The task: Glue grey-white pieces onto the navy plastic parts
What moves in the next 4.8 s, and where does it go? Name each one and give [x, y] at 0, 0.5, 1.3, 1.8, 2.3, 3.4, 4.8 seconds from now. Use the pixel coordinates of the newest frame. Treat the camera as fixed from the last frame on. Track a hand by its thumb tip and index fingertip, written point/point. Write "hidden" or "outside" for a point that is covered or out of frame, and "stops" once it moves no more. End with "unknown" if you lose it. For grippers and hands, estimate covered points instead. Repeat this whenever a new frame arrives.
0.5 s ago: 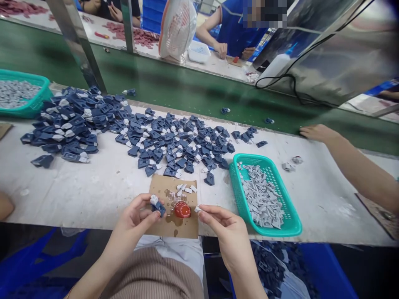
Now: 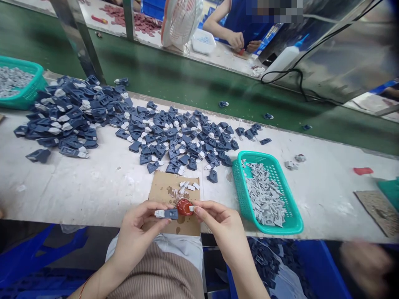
navy plastic part with white tip: [167, 214] [170, 213] [175, 214] [174, 215] [174, 216] [183, 208] [119, 78]
navy plastic part with white tip: [223, 104] [223, 104] [223, 104] [223, 104] [223, 104] [223, 104] [155, 90]
small grey-white piece: [192, 208] [192, 208] [184, 208] [181, 210] [184, 214] [197, 210] hidden
left hand: [169, 216]/[167, 211] [171, 213]/[173, 209] [175, 213]/[178, 210] [173, 214]/[178, 210] [180, 215]/[182, 209] [189, 217]/[200, 222] [168, 86]/[166, 82]
right hand: [193, 206]/[190, 203] [193, 205]/[193, 207] [185, 205]/[186, 206] [181, 206]/[186, 209] [185, 205]/[178, 207] [206, 198]/[185, 204] [259, 168]/[250, 171]

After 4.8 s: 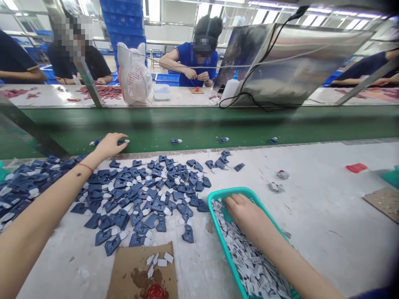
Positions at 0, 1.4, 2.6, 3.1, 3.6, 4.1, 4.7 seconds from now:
navy plastic part with white tip: [123, 141] outside outside outside hidden outside outside
small grey-white piece: hidden outside outside outside outside outside [127, 290]
left hand: [126, 141]/[125, 138] outside/[100, 297] outside outside outside outside [121, 298]/outside
right hand: [233, 205]/[226, 210] outside outside outside outside [127, 298]/[110, 295] [130, 271]/[115, 266]

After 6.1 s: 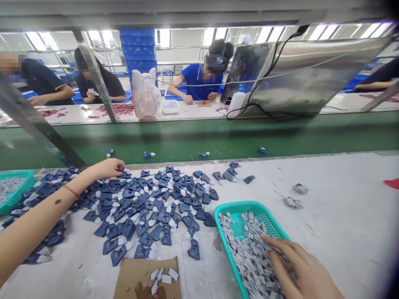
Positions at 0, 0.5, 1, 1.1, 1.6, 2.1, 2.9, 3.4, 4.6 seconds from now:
navy plastic part with white tip: [148, 154] [144, 155] [128, 163] [124, 175] outside outside outside outside outside
left hand: [122, 171]/[122, 170] [149, 157]/[148, 154] [134, 158]/[133, 157] [131, 167]/[130, 166] outside outside outside/[122, 296] outside outside

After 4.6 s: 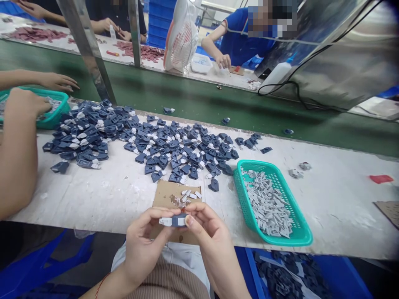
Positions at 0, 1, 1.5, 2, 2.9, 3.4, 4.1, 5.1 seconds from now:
navy plastic part with white tip: [173, 221] [205, 213] [156, 99] [152, 95] [142, 87] [142, 87] hidden hidden
navy plastic part with white tip: [168, 110] [168, 110] [151, 106] [144, 104] [194, 130] hidden hidden hidden
navy plastic part with white tip: [226, 120] [226, 120] [226, 120] [226, 120] [226, 120] [190, 107] [199, 135] [167, 217]
small grey-white piece: hidden hidden hidden hidden hidden hidden [263, 200] [193, 216]
left hand: [172, 222]/[174, 219] [192, 219]/[217, 214] [156, 98]/[153, 98] [151, 102]/[148, 102] [202, 135]/[195, 133] [191, 111]/[189, 106] [185, 138]/[185, 133] [168, 218]/[170, 212]
right hand: [187, 212]/[186, 211] [213, 201]/[181, 192] unknown

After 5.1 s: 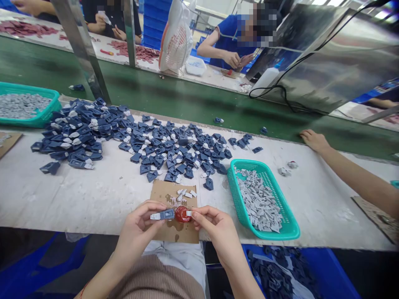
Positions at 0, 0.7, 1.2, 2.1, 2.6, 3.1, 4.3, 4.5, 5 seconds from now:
navy plastic part with white tip: [163, 215] [173, 221] [172, 224] [184, 226] [205, 224] hidden [145, 101] stops
navy plastic part with white tip: [219, 120] [219, 120] [219, 120] [219, 120] [219, 120] [219, 120] [172, 118] [167, 159] [166, 210]
small grey-white piece: [189, 213] [185, 219] [179, 222] [189, 224] hidden hidden hidden hidden hidden
small grey-white piece: hidden hidden hidden hidden hidden hidden [207, 210] [196, 214] [188, 214]
left hand: [164, 217]/[165, 211] [178, 221]/[181, 215] [175, 223]/[181, 219] [188, 227]/[194, 215] [190, 222]/[208, 216] [168, 127]/[165, 121] [176, 124]/[171, 118] [172, 163]/[167, 157] [167, 212]/[165, 207]
right hand: [190, 210]/[190, 213] [188, 216]/[187, 216] [180, 218]/[183, 219] [192, 206]/[172, 207] [202, 206]/[177, 206] [250, 180]/[242, 181] [210, 207]/[208, 210] [198, 210]/[196, 213] [189, 210]/[188, 213]

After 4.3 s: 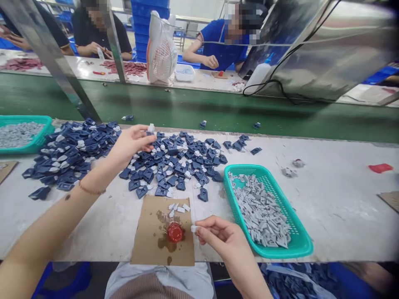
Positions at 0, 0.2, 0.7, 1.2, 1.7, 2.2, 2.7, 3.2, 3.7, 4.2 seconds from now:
navy plastic part with white tip: [150, 132] [140, 178] [144, 235] [145, 242] [143, 253] [136, 263] [135, 278] [156, 264] [165, 218] [131, 116]
small grey-white piece: [194, 228] [183, 233] [176, 233] [175, 237] [163, 243] [157, 249] [163, 259] [174, 248] hidden hidden
left hand: [157, 137]/[154, 131] [150, 180]/[148, 173] [151, 234]/[150, 227] [159, 239]/[162, 234] [160, 245]/[163, 241] [157, 247]/[162, 243] [165, 258]/[168, 253] [171, 252]/[179, 243] [162, 211]/[169, 207] [136, 115]/[134, 114]
right hand: [196, 225]/[196, 228] [184, 228]/[185, 231] [176, 228]/[178, 231] [175, 234]/[177, 235] [163, 240]/[165, 240] [157, 244]/[163, 246] [164, 243]/[155, 238] [182, 230]/[162, 224] [224, 216]/[210, 208] [242, 193]/[237, 196]

